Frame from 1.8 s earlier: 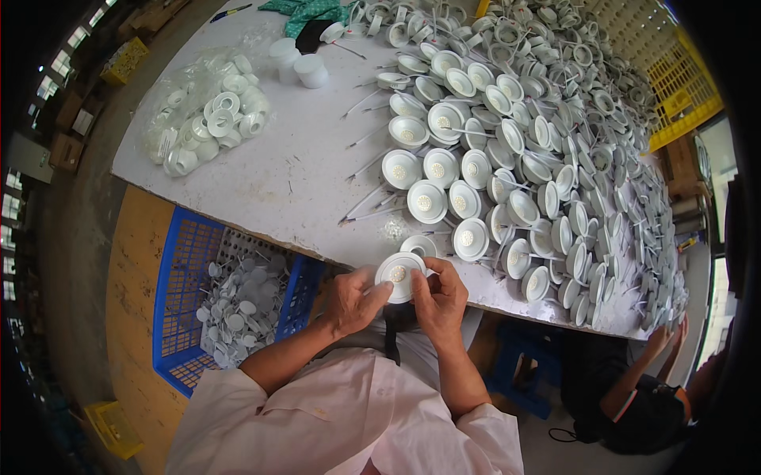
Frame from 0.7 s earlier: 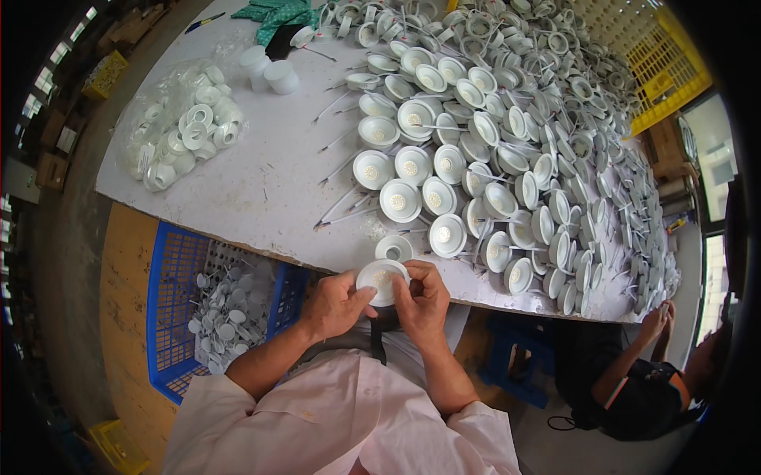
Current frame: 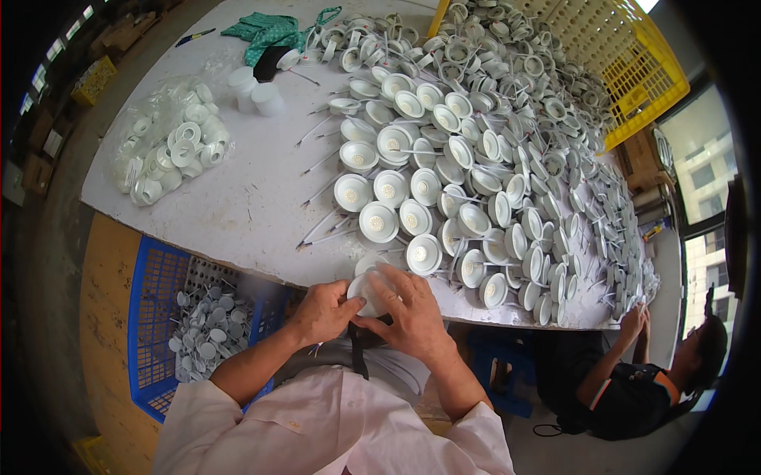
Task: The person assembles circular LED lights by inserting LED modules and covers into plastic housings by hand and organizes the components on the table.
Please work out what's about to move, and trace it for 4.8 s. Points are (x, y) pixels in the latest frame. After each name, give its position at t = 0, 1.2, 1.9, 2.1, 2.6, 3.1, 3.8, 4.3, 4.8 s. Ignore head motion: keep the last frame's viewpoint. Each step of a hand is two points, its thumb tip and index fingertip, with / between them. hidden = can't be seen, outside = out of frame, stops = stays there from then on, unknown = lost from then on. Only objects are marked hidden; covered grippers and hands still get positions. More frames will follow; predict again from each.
white round LED light housing: (371, 293) (484, 253) stops
white round LED light housing: hidden hidden hidden hidden (574, 147) (595, 140) (437, 317) (406, 323) (351, 312)
left hand: (360, 300)/(361, 298) (365, 315)/(369, 308) (290, 274)/(291, 268) (289, 279)/(289, 272) (285, 287)/(286, 277) (286, 276)/(291, 268) (424, 356)/(438, 314) (396, 356)/(394, 332) (340, 329)/(346, 318)
right hand: (367, 321)/(372, 275) (473, 273)/(493, 246) (563, 193)/(567, 187) (569, 168)/(575, 164) (564, 151)/(571, 147) (588, 162)/(596, 155) (477, 317)/(490, 294) (412, 320)/(414, 314) (362, 317)/(367, 303)

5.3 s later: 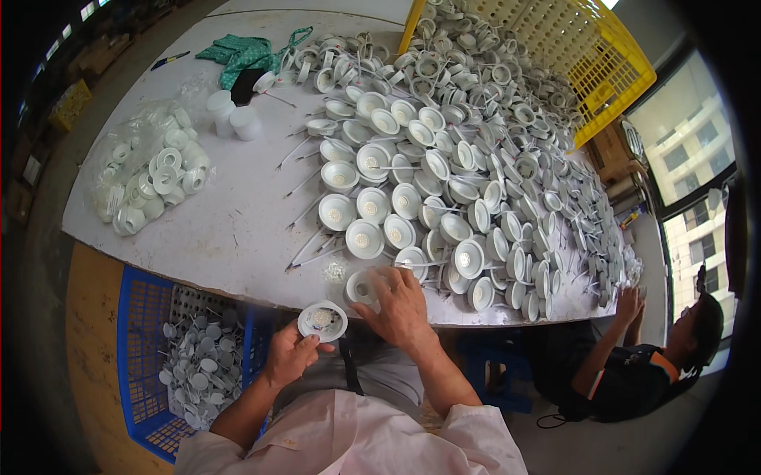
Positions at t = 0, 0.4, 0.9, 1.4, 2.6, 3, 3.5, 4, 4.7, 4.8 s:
white round LED light housing: (322, 322) (321, 315) (319, 308) (322, 305) (351, 312) (358, 317) (359, 316) (360, 309) (455, 206) (442, 210)
white plastic reflector cone: (363, 287) (363, 287) (365, 285) (375, 276) (351, 311) (356, 315) (359, 314) (360, 308) (458, 206) (445, 210)
left hand: (315, 336)/(323, 323) (311, 331)/(319, 318) (314, 326)/(319, 318) (315, 323)/(323, 314) (342, 326)/(346, 318) (346, 329)/(350, 320) (350, 330)/(353, 322) (350, 320)/(350, 310) (354, 278)/(362, 275) (346, 279)/(354, 275)
right hand: (358, 307)/(373, 270) (357, 306)/(370, 267) (362, 305)/(376, 267) (378, 289)/(385, 267) (371, 315)/(378, 289) (369, 312)/(374, 302) (371, 314)/(376, 302) (360, 333)/(360, 287) (452, 227)/(458, 181) (444, 231)/(448, 187)

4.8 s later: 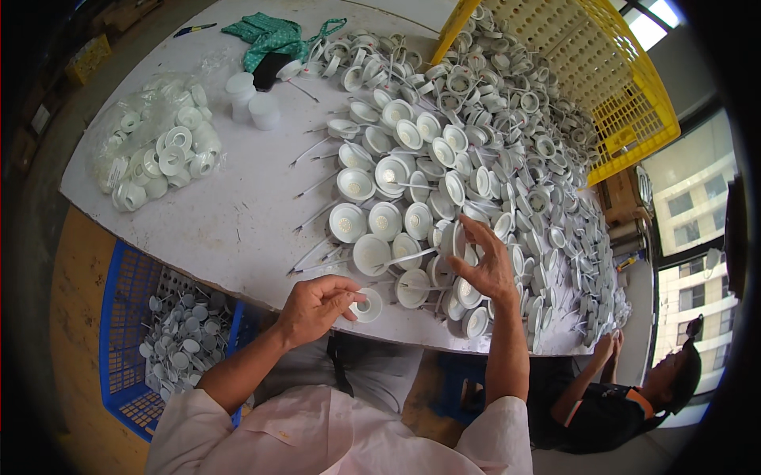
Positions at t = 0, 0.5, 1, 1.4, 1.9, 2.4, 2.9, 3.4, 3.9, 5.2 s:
white round LED light housing: (455, 241) (427, 251) stops
white round LED light housing: hidden hidden hidden hidden (517, 158) (553, 148) (450, 306) (401, 324) (325, 335) (329, 321)
white plastic reflector cone: (458, 241) (429, 251) (422, 249) stops
white plastic reflector cone: (366, 305) (366, 305) (366, 305) (366, 305) (366, 305) (366, 305) (366, 305) (366, 305) (366, 305) (349, 327)
left hand: (350, 296)/(358, 292) (325, 297)/(331, 292) (296, 290)/(301, 286) (273, 285)/(277, 277) (271, 294)/(273, 287) (278, 292)/(282, 283) (449, 347)/(445, 294) (392, 352)/(389, 322) (321, 354)/(321, 333) (319, 336)/(323, 323)
right hand: (453, 260)/(464, 216) (420, 270)/(431, 230) (435, 262)/(449, 225) (518, 174)/(523, 172) (505, 167)/(513, 166) (544, 165)/(553, 161) (449, 326)/(453, 332) (404, 320)/(408, 315) (379, 330)/(393, 311) (349, 346)/(361, 312)

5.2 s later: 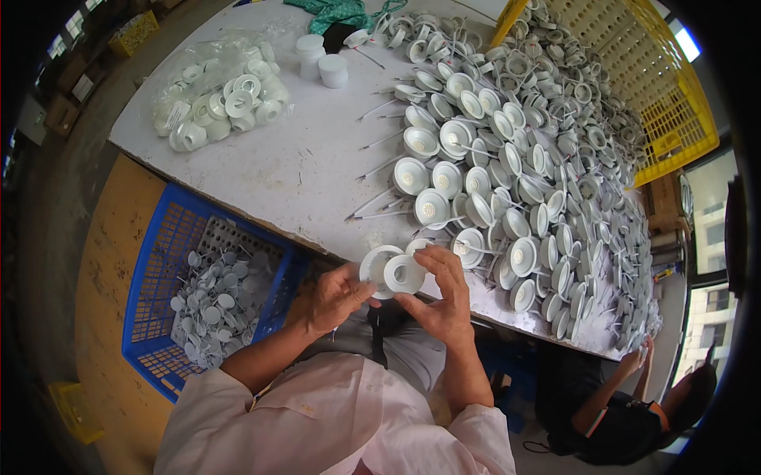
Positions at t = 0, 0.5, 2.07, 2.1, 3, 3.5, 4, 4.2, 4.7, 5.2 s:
white round LED light housing: (383, 271) (389, 276) (447, 247) (460, 240) (518, 194) (513, 187) stops
white round LED light housing: hidden hidden hidden hidden hidden hidden (588, 193) (588, 193) (597, 190) (634, 216)
white plastic reflector cone: (404, 274) (389, 275) (448, 248) (462, 241) (519, 194) (513, 187) stops
left hand: (371, 284)/(375, 274) (378, 287)/(381, 281) (397, 260)/(397, 247) (395, 257)/(395, 242) (352, 239)/(357, 232) (347, 232)/(350, 229) (323, 230)/(329, 227) (316, 239)/(320, 236) (305, 247)/(309, 242) (298, 225)/(302, 219)
right hand: (400, 297)/(419, 259) (398, 296)/(415, 259) (430, 276)/(453, 226) (440, 269)/(465, 219) (506, 201)/(525, 183) (544, 204)/(556, 196) (596, 207)/(599, 208) (595, 201)/(598, 204) (605, 192)/(606, 196) (637, 223)/(633, 227)

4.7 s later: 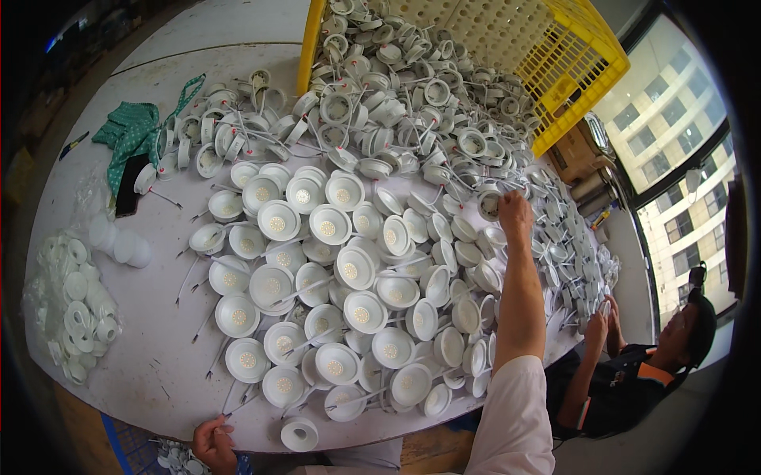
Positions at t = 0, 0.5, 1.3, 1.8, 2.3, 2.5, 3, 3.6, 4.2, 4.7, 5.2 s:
white round LED light housing: (492, 204) (551, 228) outside (404, 469) (389, 458) (384, 455) (284, 463) (274, 459) (323, 453) (315, 464) (317, 459)
white plastic reflector cone: (300, 435) (300, 435) (300, 435) (300, 435) (300, 435) (300, 435) (300, 435) (298, 433) (375, 442) (314, 468) (317, 457)
left hand: (213, 429)/(212, 423) (192, 427)/(192, 418) outside outside/(394, 463) (384, 468)/(383, 456) (380, 468)/(379, 457) outside/(288, 467) (269, 473)/(276, 460) (316, 467)/(318, 451) (313, 469)/(314, 452) (309, 462)/(311, 450)
right hand: (504, 199)/(506, 200) (557, 230)/(553, 233) outside (432, 457)/(429, 443) (395, 451)/(396, 438) (390, 448)/(393, 437) (320, 447)/(323, 428) (298, 440)/(303, 418) (365, 449)/(387, 429) outside/(317, 451) (329, 451)/(330, 441)

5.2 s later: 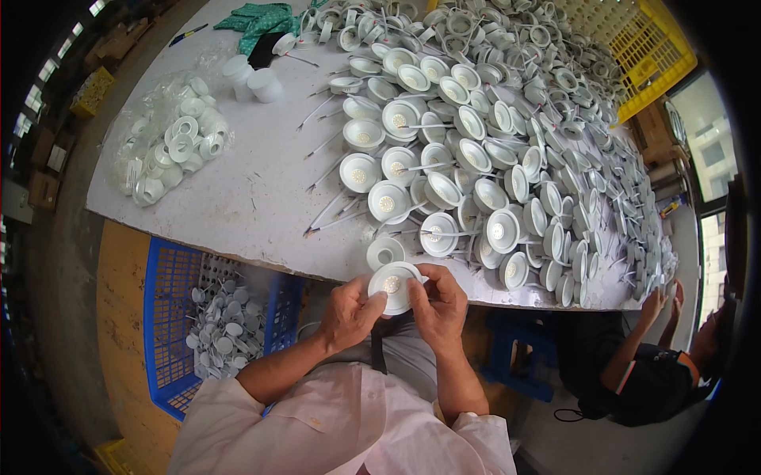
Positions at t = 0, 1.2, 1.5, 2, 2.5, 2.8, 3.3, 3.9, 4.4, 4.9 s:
white round LED light housing: (395, 287) (325, 194) (312, 115) (320, 109) (332, 102) stops
white round LED light housing: hidden hidden hidden hidden hidden hidden hidden (514, 58) (545, 52) (477, 290)
white plastic reflector cone: (395, 286) (325, 194) (312, 115) (320, 109) (332, 102) stops
left hand: (382, 296)/(387, 286) (316, 211)/(321, 206) (305, 119)/(305, 131) (308, 108)/(300, 121) (319, 102)/(311, 115) (306, 104)/(300, 108) (264, 159)/(262, 146) (268, 163)/(270, 151) (266, 156)/(267, 146) (457, 326)/(463, 266)
right hand: (409, 284)/(414, 271) (414, 272)/(426, 248) (437, 295)/(448, 276) (468, 305)/(478, 287) (478, 305)/(489, 293) (520, 277)/(529, 261) (508, 88)/(511, 78) (501, 71)/(506, 64) (550, 77)/(554, 65) (446, 317)/(479, 319)

